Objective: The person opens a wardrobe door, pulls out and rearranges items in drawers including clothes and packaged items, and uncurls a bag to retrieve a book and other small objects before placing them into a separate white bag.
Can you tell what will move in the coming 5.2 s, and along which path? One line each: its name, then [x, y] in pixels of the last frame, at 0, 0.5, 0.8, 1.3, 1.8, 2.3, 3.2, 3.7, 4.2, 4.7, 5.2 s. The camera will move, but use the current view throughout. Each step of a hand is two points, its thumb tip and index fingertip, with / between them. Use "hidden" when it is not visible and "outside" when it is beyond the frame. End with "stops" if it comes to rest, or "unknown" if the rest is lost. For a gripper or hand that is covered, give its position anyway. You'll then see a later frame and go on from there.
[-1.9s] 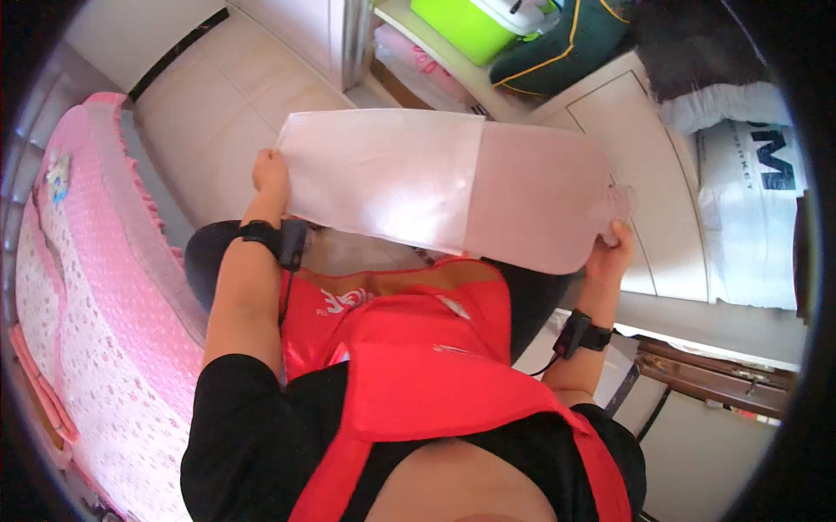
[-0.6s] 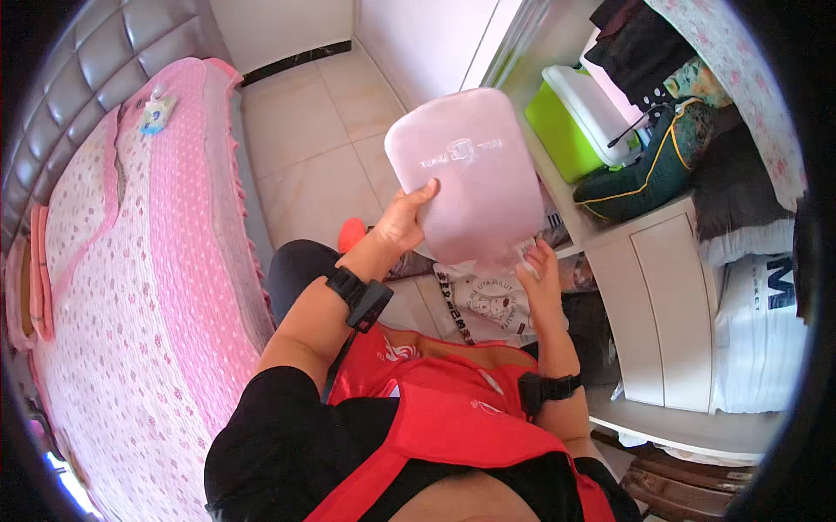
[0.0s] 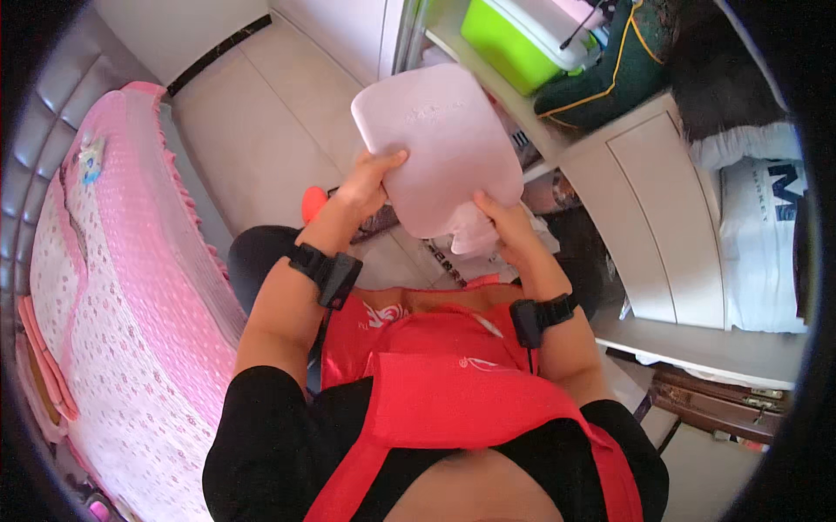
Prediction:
pink hot water bottle: [440, 154] [476, 207] [518, 226] [513, 230] [493, 208] [488, 234] [483, 223] [478, 222] [476, 211] [477, 194] [468, 205]
translucent white zip pouch: hidden [409, 166] [409, 166] [397, 166] [402, 173] [358, 188] [364, 133] [386, 120] [382, 121] [395, 126] [366, 165]
left hand: [405, 147]/[408, 138] [438, 203]/[430, 211] [426, 210]/[417, 215] [442, 184]/[430, 181] [424, 191]/[420, 188] [427, 165]/[421, 161] [443, 148]/[438, 142] [441, 166]/[437, 160] [432, 157]/[426, 154] [405, 125]/[400, 114] [417, 143]/[414, 139]
right hand: [476, 189]/[473, 177] [502, 221]/[491, 217] [542, 246]/[534, 235] [545, 255]/[539, 248] [529, 240]/[523, 228] [524, 256]/[512, 238] [532, 248]/[515, 218] [523, 238]/[516, 225] [511, 236]/[507, 220] [520, 237]/[516, 219] [506, 240]/[502, 221]

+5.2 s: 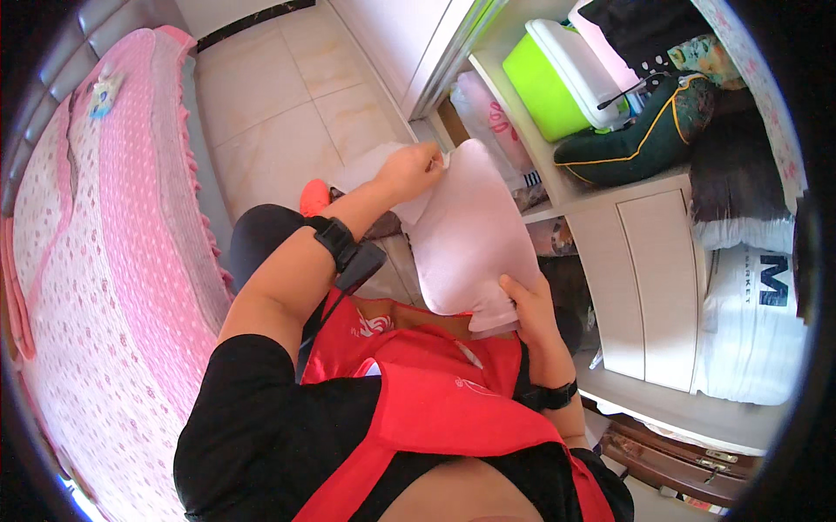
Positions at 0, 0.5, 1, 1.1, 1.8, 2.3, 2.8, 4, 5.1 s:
pink hot water bottle: [473, 235] [466, 238] [535, 235] [526, 231] [511, 219] [498, 222] [504, 241] [481, 239] [473, 239]
translucent white zip pouch: [381, 172] [385, 171] [401, 195] [401, 195] [401, 195] [401, 195] [398, 198] [436, 155] [402, 136]
left hand: [437, 163]/[434, 157] [428, 166]/[425, 155] [472, 215]/[469, 214] [488, 232]/[491, 230] [496, 241]/[498, 231] [493, 248]/[491, 243] [452, 236]/[434, 222] [428, 189]/[430, 177] [416, 202]/[446, 173]
right hand: [503, 276]/[502, 257] [494, 278]/[492, 258] [549, 285]/[554, 266] [543, 281]/[550, 261] [532, 257]/[545, 223] [501, 258]/[513, 249] [508, 267]/[517, 265] [512, 267]/[517, 264] [488, 248]/[498, 241]

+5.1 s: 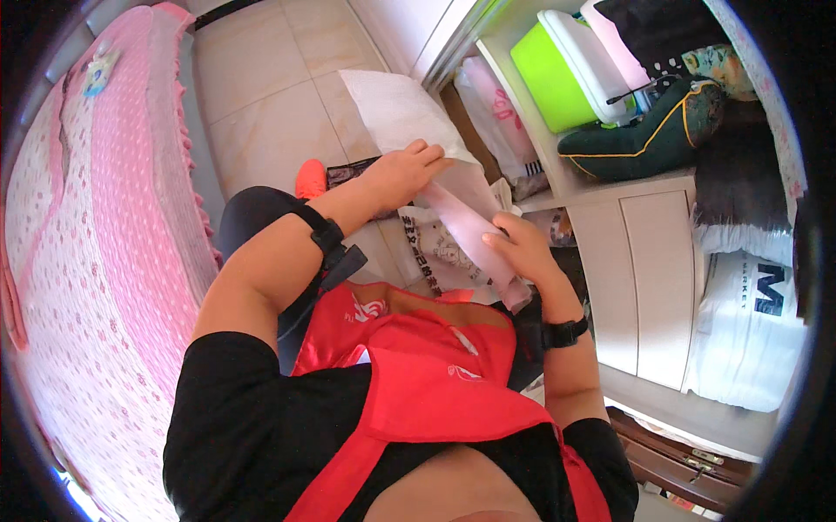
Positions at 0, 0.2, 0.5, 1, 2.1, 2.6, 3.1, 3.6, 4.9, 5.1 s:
pink hot water bottle: [473, 224] [471, 220] [474, 222] [463, 224] [481, 235] [447, 241] [437, 276] [444, 298] [441, 289] [445, 295]
translucent white zip pouch: [405, 117] [409, 119] [421, 120] [417, 140] [486, 102] [455, 137] [434, 219] [444, 236] [446, 249] [452, 260]
left hand: [416, 185]/[448, 157] [412, 181]/[454, 160] [425, 188]/[469, 173] [438, 182]/[474, 168] [454, 191]/[461, 182] [412, 194]/[408, 181] [395, 242]/[398, 235] [389, 261]/[384, 258] [387, 261]/[369, 270] [388, 262]/[368, 267]
right hand: [488, 234]/[498, 228] [489, 229]/[499, 224] [487, 225]/[495, 225] [472, 226]/[482, 217] [532, 214]/[544, 215] [508, 223]/[509, 209] [482, 256]/[491, 237] [489, 271]/[503, 270] [499, 282]/[518, 282] [500, 282]/[523, 281]

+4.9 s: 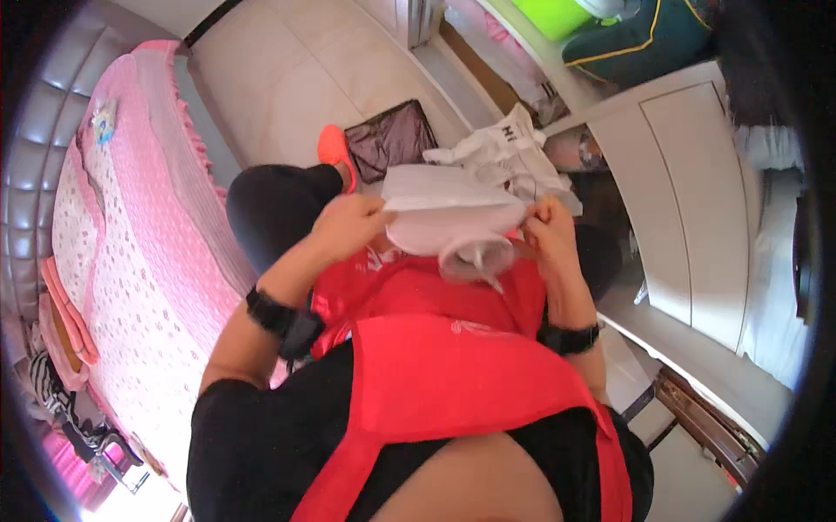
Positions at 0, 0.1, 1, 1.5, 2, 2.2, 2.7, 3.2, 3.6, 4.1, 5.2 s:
translucent white zip pouch: [448, 188] [453, 199] [450, 179] [467, 167] [502, 154] [485, 151] [491, 189] [483, 215] [459, 219] [459, 220] [509, 194]
left hand: [393, 210]/[382, 222] [393, 210]/[379, 219] [418, 157]/[394, 182] [409, 148]/[392, 81] [516, 73]/[517, 88] [506, 56]/[508, 74] [512, 81]/[522, 82] [498, 166]/[503, 168] [495, 174]/[494, 172] [495, 184]/[499, 173] [394, 51]/[401, 49]
right hand: [524, 217]/[546, 216] [521, 218]/[547, 215] [503, 194]/[513, 153] [528, 141]/[532, 135] [573, 153]/[580, 136] [561, 142]/[573, 123] [537, 152]/[554, 137] [525, 186]/[527, 181] [514, 194]/[523, 192] [514, 196]/[530, 193] [562, 163]/[570, 158]

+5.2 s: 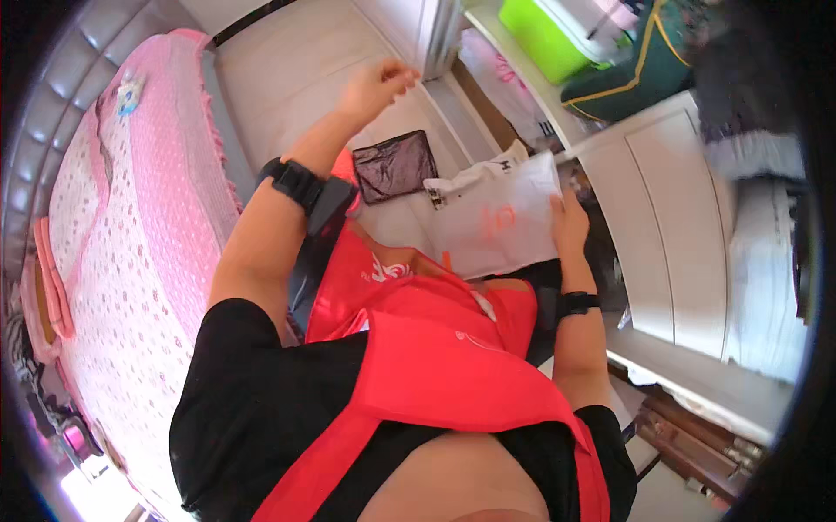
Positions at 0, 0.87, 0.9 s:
left hand: [411, 80]/[416, 79] [307, 35]/[309, 29] [308, 35]/[311, 29]
right hand: [550, 194]/[557, 190] [419, 197]/[436, 185] [418, 198]/[434, 186]

